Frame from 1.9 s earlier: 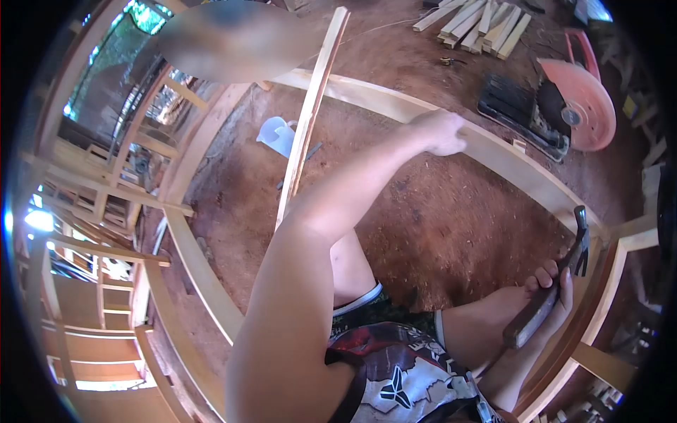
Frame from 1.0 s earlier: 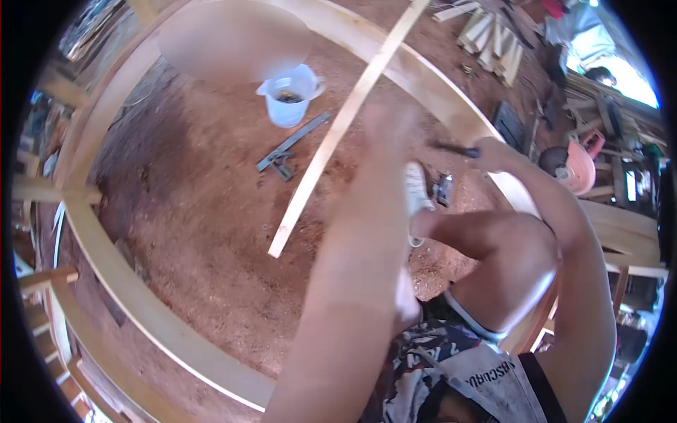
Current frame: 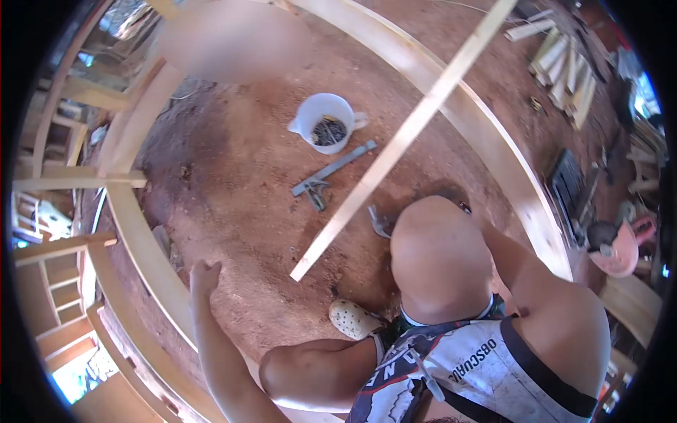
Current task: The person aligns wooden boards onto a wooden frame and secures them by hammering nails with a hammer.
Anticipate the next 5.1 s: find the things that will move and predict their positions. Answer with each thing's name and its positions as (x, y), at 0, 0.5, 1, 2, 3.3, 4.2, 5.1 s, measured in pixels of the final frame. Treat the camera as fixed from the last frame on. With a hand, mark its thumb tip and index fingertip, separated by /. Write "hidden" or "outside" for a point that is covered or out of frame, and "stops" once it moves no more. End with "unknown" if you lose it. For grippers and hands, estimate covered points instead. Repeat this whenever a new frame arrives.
long wooden slat: (400, 143) (400, 143) (400, 143) (400, 143) (352, 132) (266, 159) (266, 159)
plastic pitcher of nails: (325, 123) (324, 122) (320, 103) (537, 116) (490, 67) stops
small shiny colorful packet: (461, 214) (426, 153) stops
left hand: (218, 264)/(208, 270) (293, 130)/(306, 153) (304, 118)/(308, 130) (311, 144)/(288, 136) (356, 166)/(335, 160) (246, 242)/(226, 235) (251, 232)/(230, 227)
right hand: (462, 213)/(469, 203) (400, 140)/(396, 110) (461, 142)/(450, 135) (554, 123)/(556, 121) (419, 182)/(412, 164) (356, 165)/(354, 165) (347, 169)/(347, 166)

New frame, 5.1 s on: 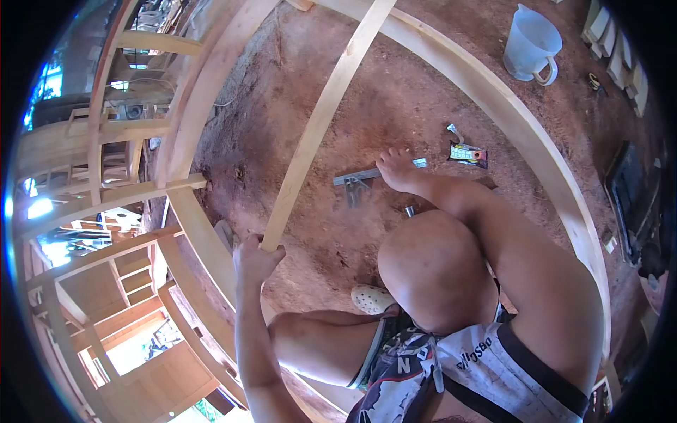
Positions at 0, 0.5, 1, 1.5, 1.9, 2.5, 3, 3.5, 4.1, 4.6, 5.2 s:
claw hammer: (410, 211) (410, 211) (410, 211) (407, 236) (401, 240) (393, 241) (323, 121) (341, 78) stops
long wooden slat: (298, 169) (295, 174) (294, 172) (279, 192) (229, 231) (213, 264) (196, 259) (171, 228) (191, 132) (215, 89) (206, 103)
metal combination square: (372, 174) (369, 181) (464, 136) (481, 114) (481, 114) (481, 114) (481, 114) hidden hidden hidden hidden
small shiny colorful packet: (468, 154) (468, 154) (505, 138) hidden hidden hidden hidden hidden hidden hidden hidden
left hand: (278, 247)/(263, 241) (280, 249)/(265, 241) (277, 243)/(262, 236) (264, 246)/(254, 240) (215, 268)/(211, 262) (226, 308)/(217, 306) (204, 294)/(198, 297) (186, 300)/(172, 298) (143, 200)/(132, 199) (175, 123)/(171, 123) (176, 122)/(176, 119)
right hand: (381, 170)/(382, 166) (396, 181)/(393, 172) (475, 148)/(484, 139) (433, 226)/(433, 202) (435, 230)/(435, 209) (425, 236)/(427, 219) (336, 135)/(344, 123) (294, 73)/(302, 67) outside (261, 22)/(246, 8) (372, 6)/outside

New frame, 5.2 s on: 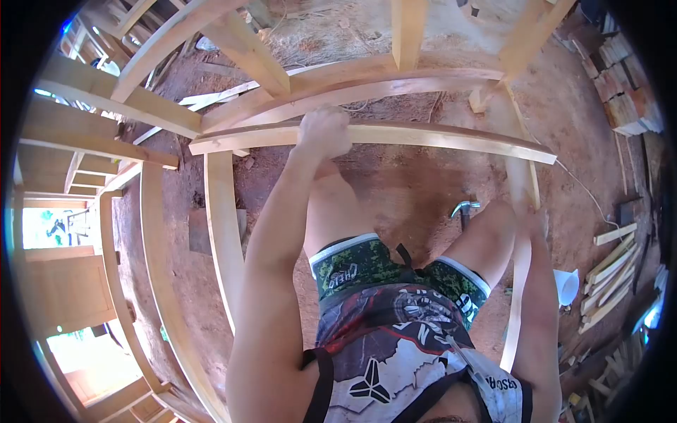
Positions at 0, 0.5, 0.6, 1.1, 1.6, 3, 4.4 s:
long wooden slat: (370, 132) (377, 135) (378, 138) (367, 137) (367, 132) (411, 135) (346, 127)
left hand: (342, 134)/(342, 127) (350, 147)/(342, 132) (348, 151)/(342, 136) (342, 146)/(341, 135) (344, 143)/(338, 132) (318, 145)/(309, 134) (400, 130)/(401, 126)
right hand: (531, 206)/(540, 209) (535, 196)/(546, 189) (530, 181)/(538, 172) (489, 120)/(476, 124) (488, 123)/(477, 123) (457, 126)/(456, 128) (465, 226)/(473, 229)

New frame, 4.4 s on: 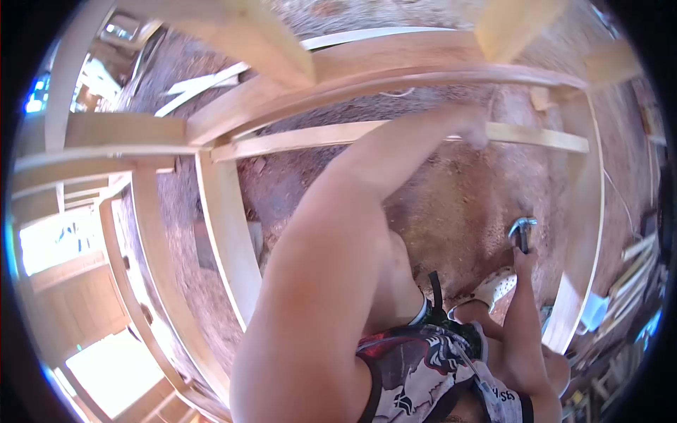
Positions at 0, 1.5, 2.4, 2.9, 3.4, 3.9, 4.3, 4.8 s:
claw hammer: (523, 241) (559, 168) (570, 173) (555, 142) (554, 135) (549, 147) (520, 175) (506, 178)
long wooden slat: (397, 130) (465, 121) (465, 113) (463, 110) (467, 105) (453, 118) (449, 133) (446, 141)
left hand: (474, 145)/(473, 135) (476, 131)/(472, 119) (471, 127)/(470, 113) (472, 127)/(469, 109) (487, 121)/(468, 100) (461, 127)/(449, 113) (453, 141)/(443, 130) (465, 155)/(462, 145)
right hand: (516, 247)/(523, 249) (562, 154)/(557, 154) (576, 157)/(567, 153) (562, 130)/(556, 128) (567, 133)/(561, 132) (556, 138)/(551, 138) (525, 163)/(521, 166) (551, 136)/(545, 135)

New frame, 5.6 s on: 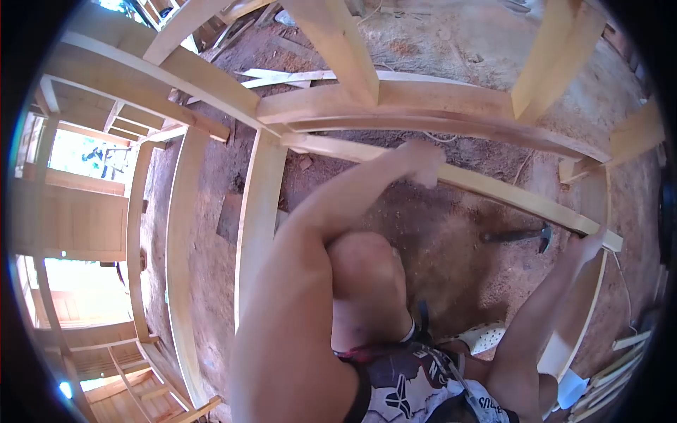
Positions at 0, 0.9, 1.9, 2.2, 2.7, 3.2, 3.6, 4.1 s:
long wooden slat: (450, 174) (445, 174) (512, 162) (510, 154) (489, 152) (432, 146) (422, 142) (423, 137)
left hand: (427, 180)/(427, 172) (413, 174)/(414, 164) (424, 166)/(421, 145) (422, 157)/(418, 139) (425, 158)/(419, 138) (364, 145)/(345, 145) (314, 122)/(322, 130) (318, 122)/(317, 136)
right hand: (605, 221)/(599, 222) (584, 217)/(576, 208) (593, 172)/(583, 175) (597, 163)/(586, 170) (582, 160)/(572, 156) (557, 153)/(545, 151) stops

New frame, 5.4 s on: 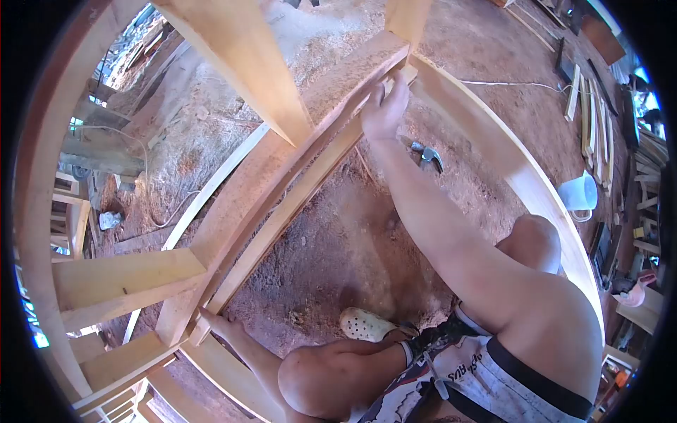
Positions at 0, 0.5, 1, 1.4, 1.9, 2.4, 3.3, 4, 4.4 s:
claw hammer: (422, 164) (416, 183) (438, 152) (436, 119) (428, 122) (452, 134) (467, 65) (512, 40) (501, 72)
long wooden slat: (291, 203) (300, 182) (290, 195) (292, 200) (295, 201) (295, 204) (320, 173) stops
left hand: (203, 308)/(208, 309) (217, 298)/(230, 302) (373, 146)/(361, 152) (351, 136)/(349, 140) (356, 137)/(357, 140) (355, 126)/(355, 129) (423, 52)/(422, 44) (429, 16)/(419, 26) (495, 90)/(495, 93)
right hand: (381, 83)/(396, 76) (407, 181)/(427, 176) (427, 133)/(428, 136) (427, 104)/(438, 101) (426, 106)/(436, 109) (438, 95)/(440, 103) (440, 70)/(438, 75) (501, 46)/(501, 51) (494, 83)/(491, 83)

